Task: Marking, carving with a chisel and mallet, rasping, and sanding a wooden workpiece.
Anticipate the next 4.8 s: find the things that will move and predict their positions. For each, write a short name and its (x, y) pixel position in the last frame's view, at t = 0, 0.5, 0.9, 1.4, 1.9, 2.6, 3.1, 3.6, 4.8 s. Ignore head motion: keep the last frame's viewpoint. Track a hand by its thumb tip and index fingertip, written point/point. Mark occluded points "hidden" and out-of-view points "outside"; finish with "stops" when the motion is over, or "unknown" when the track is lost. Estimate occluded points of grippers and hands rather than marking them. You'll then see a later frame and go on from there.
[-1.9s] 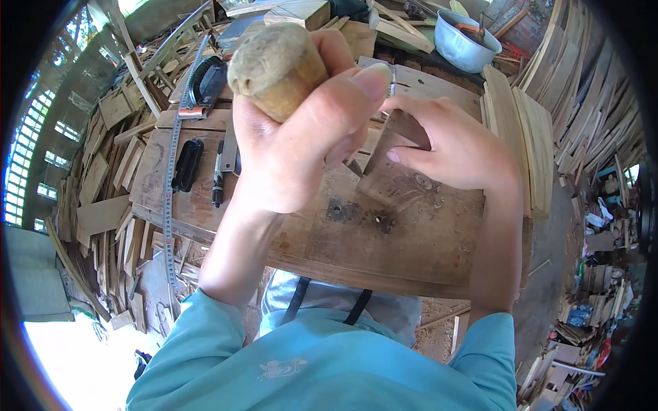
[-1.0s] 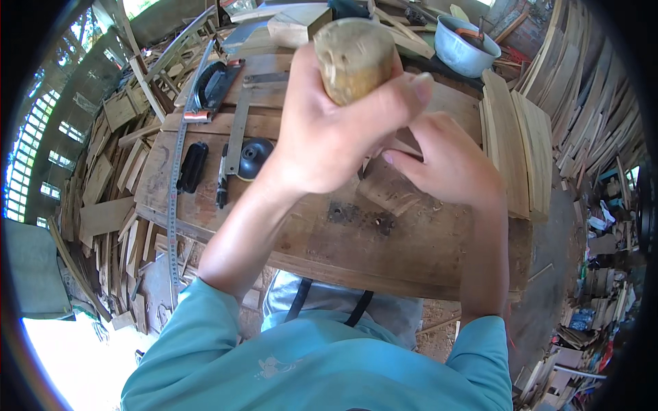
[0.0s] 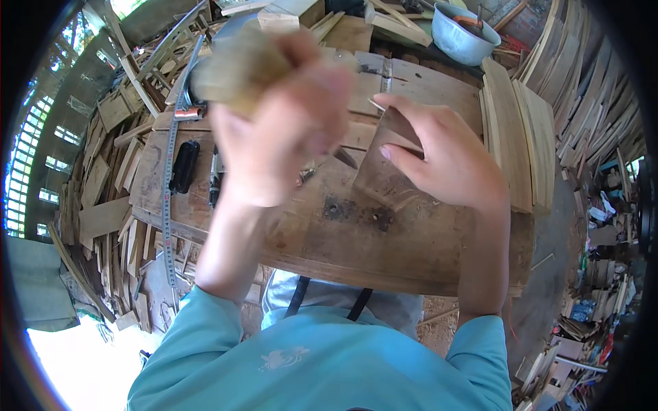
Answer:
wooden-handled chisel: (257, 87) (325, 94) (323, 104) (308, 86) (309, 88) (278, 81) (332, 113) (277, 79) (330, 113)
left hand: (343, 83)/(329, 104) (387, 91)/(364, 103) (381, 73)/(349, 113) (372, 61)/(330, 110) (360, 63)/(331, 108) (337, 69)/(315, 110) (360, 86)/(352, 123) (347, 66)/(319, 105) (382, 93)/(362, 109)

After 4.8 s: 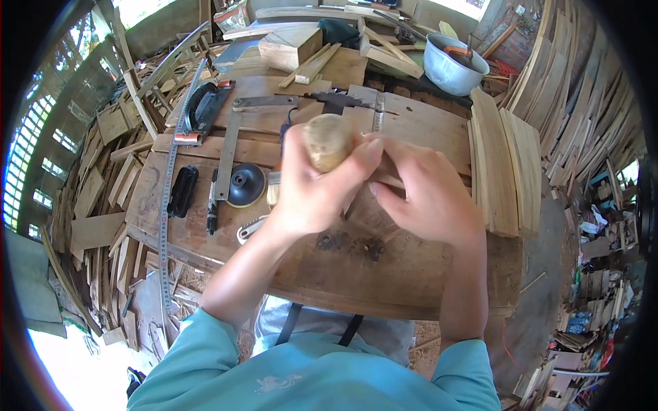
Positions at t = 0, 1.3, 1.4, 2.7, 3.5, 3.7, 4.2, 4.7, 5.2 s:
wooden-handled chisel: (329, 154) (304, 149) (305, 155) (359, 114) (356, 124) (351, 86) (264, 180) (328, 250) (336, 234)
short wooden block with black mark: (374, 208) (371, 204) (371, 203) (372, 211) (373, 206) (378, 214) (387, 202) (440, 244) (471, 264)
left hand: (376, 136)/(358, 151) (338, 127)/(327, 159) (344, 137)/(335, 165) (401, 131)/(397, 130) (391, 133)/(378, 146) (407, 76)/(396, 118) (316, 162)/(303, 175) (329, 289)/(326, 274) (314, 276)/(312, 249)
right hand: (381, 179)/(377, 139) (386, 183)/(378, 142) (385, 185)/(375, 143) (386, 179)/(383, 145) (382, 177)/(379, 139) (385, 180)/(380, 139) (399, 189)/(398, 149) (461, 273)/(483, 241) (493, 297)/(503, 281)

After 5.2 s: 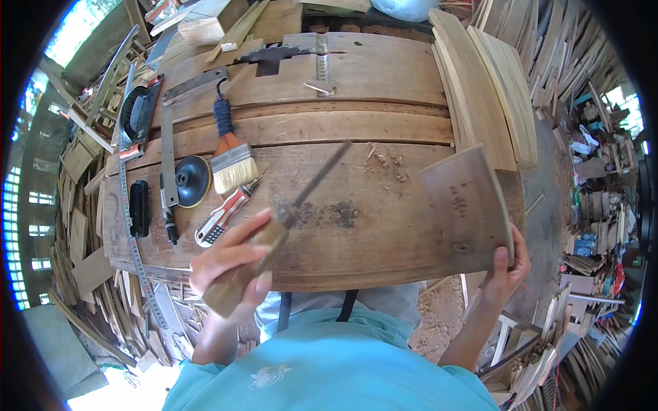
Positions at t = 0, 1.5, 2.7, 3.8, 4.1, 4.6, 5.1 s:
wooden-handled chisel: (285, 218) (304, 158) (279, 148) (323, 196) (311, 198) stops
short wooden block with black mark: (465, 211) (458, 212) (457, 211) (456, 209) (448, 194) (421, 159) (352, 143)
left hand: (271, 275)/(261, 244) (258, 175)/(258, 159) (224, 136)/(234, 125) (329, 248)/(329, 237) (341, 266)/(344, 244) (346, 276)/(347, 245) (307, 247)/(298, 230)
right hand: (497, 248)/(504, 224) (498, 228)/(494, 214) (493, 238)/(490, 219) (495, 232)/(495, 217) (494, 212)/(499, 193) (492, 161)/(488, 147) (403, 118)/(405, 99)

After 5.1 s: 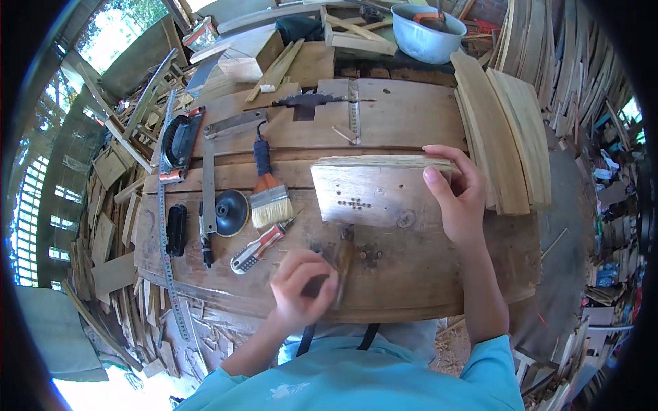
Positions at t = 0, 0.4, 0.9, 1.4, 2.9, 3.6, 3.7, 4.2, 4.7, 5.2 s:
wooden-handled chisel: (347, 236) (347, 236) (347, 236) (347, 236) (323, 265) (341, 264) (366, 273) (377, 288) (406, 291) (455, 302)
short wooden block with black mark: (378, 192) (382, 197) (366, 227) (369, 236) (392, 233) (395, 226) stops
left hand: (333, 282)/(327, 267) (323, 260)/(312, 249) (327, 259)/(315, 247) (328, 262)/(317, 250) (285, 301)/(290, 268) (272, 318)/(292, 319) (303, 330)/(323, 330) (356, 354)/(370, 325) (396, 362)/(409, 328) (374, 257)/(389, 185)
right hand: (424, 170)/(427, 152) (426, 194)/(439, 165) (390, 271)/(413, 239) (406, 272)/(405, 257) (433, 260)/(433, 248) (428, 258)/(430, 245) (428, 258)/(430, 247) (408, 312)/(414, 300) (407, 320)/(405, 289) (459, 328)/(461, 304)

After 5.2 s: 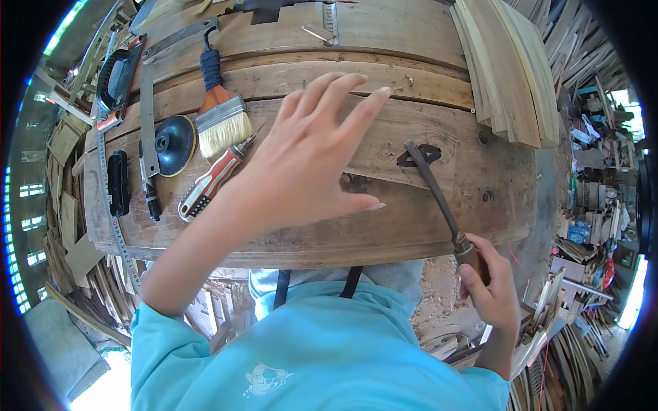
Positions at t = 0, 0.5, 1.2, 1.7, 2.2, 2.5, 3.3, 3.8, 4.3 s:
wooden-handled chisel: (460, 240) (481, 211) (478, 217) (475, 219) (474, 219) (474, 219) (474, 207) (469, 228) (430, 210)
short wooden block with black mark: (391, 144) (396, 145) (390, 146) (393, 147) (393, 147) (394, 146) (394, 144) (392, 146) (397, 162)
left hand: (360, 183)/(383, 87) (368, 179)/(386, 102) (366, 181)/(388, 104) (363, 184)/(391, 105) (361, 183)/(390, 106) (363, 182)/(392, 105) (368, 177)/(383, 103) (381, 186)/(384, 102) (359, 216)/(340, 133)
right hand: (461, 271)/(461, 241) (487, 232)/(496, 207) (485, 237)/(497, 217) (479, 241)/(495, 215) (477, 241)/(494, 215) (477, 241)/(494, 215) (480, 229)/(497, 208) (476, 255)/(488, 242) (433, 242)/(446, 219)

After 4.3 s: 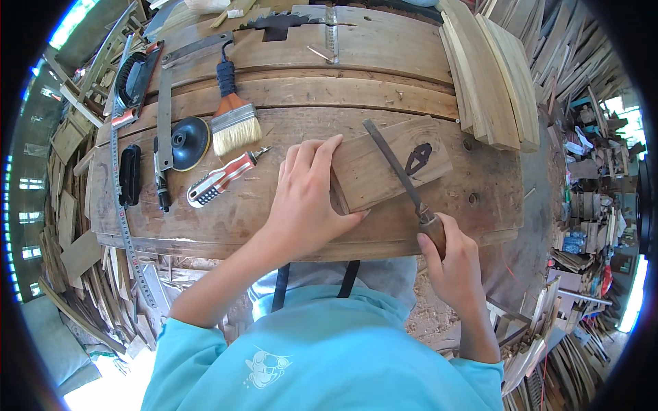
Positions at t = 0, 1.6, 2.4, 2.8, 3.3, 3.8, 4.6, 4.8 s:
wooden-handled chisel: (421, 209) (442, 204) (444, 197) (420, 201) (418, 198) (440, 151) (378, 50) (383, 52)
short wooden block with black mark: (391, 164) (391, 168) (385, 134) (377, 154) (378, 152) (373, 155) (147, 17) (167, 14)
left hand: (356, 213)/(341, 138) (365, 215)/(341, 152) (371, 164)/(335, 101) (349, 197)/(326, 132) (350, 199)/(326, 134) (361, 202)/(326, 133) (151, 24)/(123, 46) (176, 17)/(149, 33)
right hand: (424, 237)/(436, 217) (436, 226)/(451, 213) (452, 229)/(431, 219) (423, 231)/(429, 204) (427, 230)/(436, 200) (440, 183)/(436, 162) (388, 79)/(390, 53) (394, 86)/(399, 62)

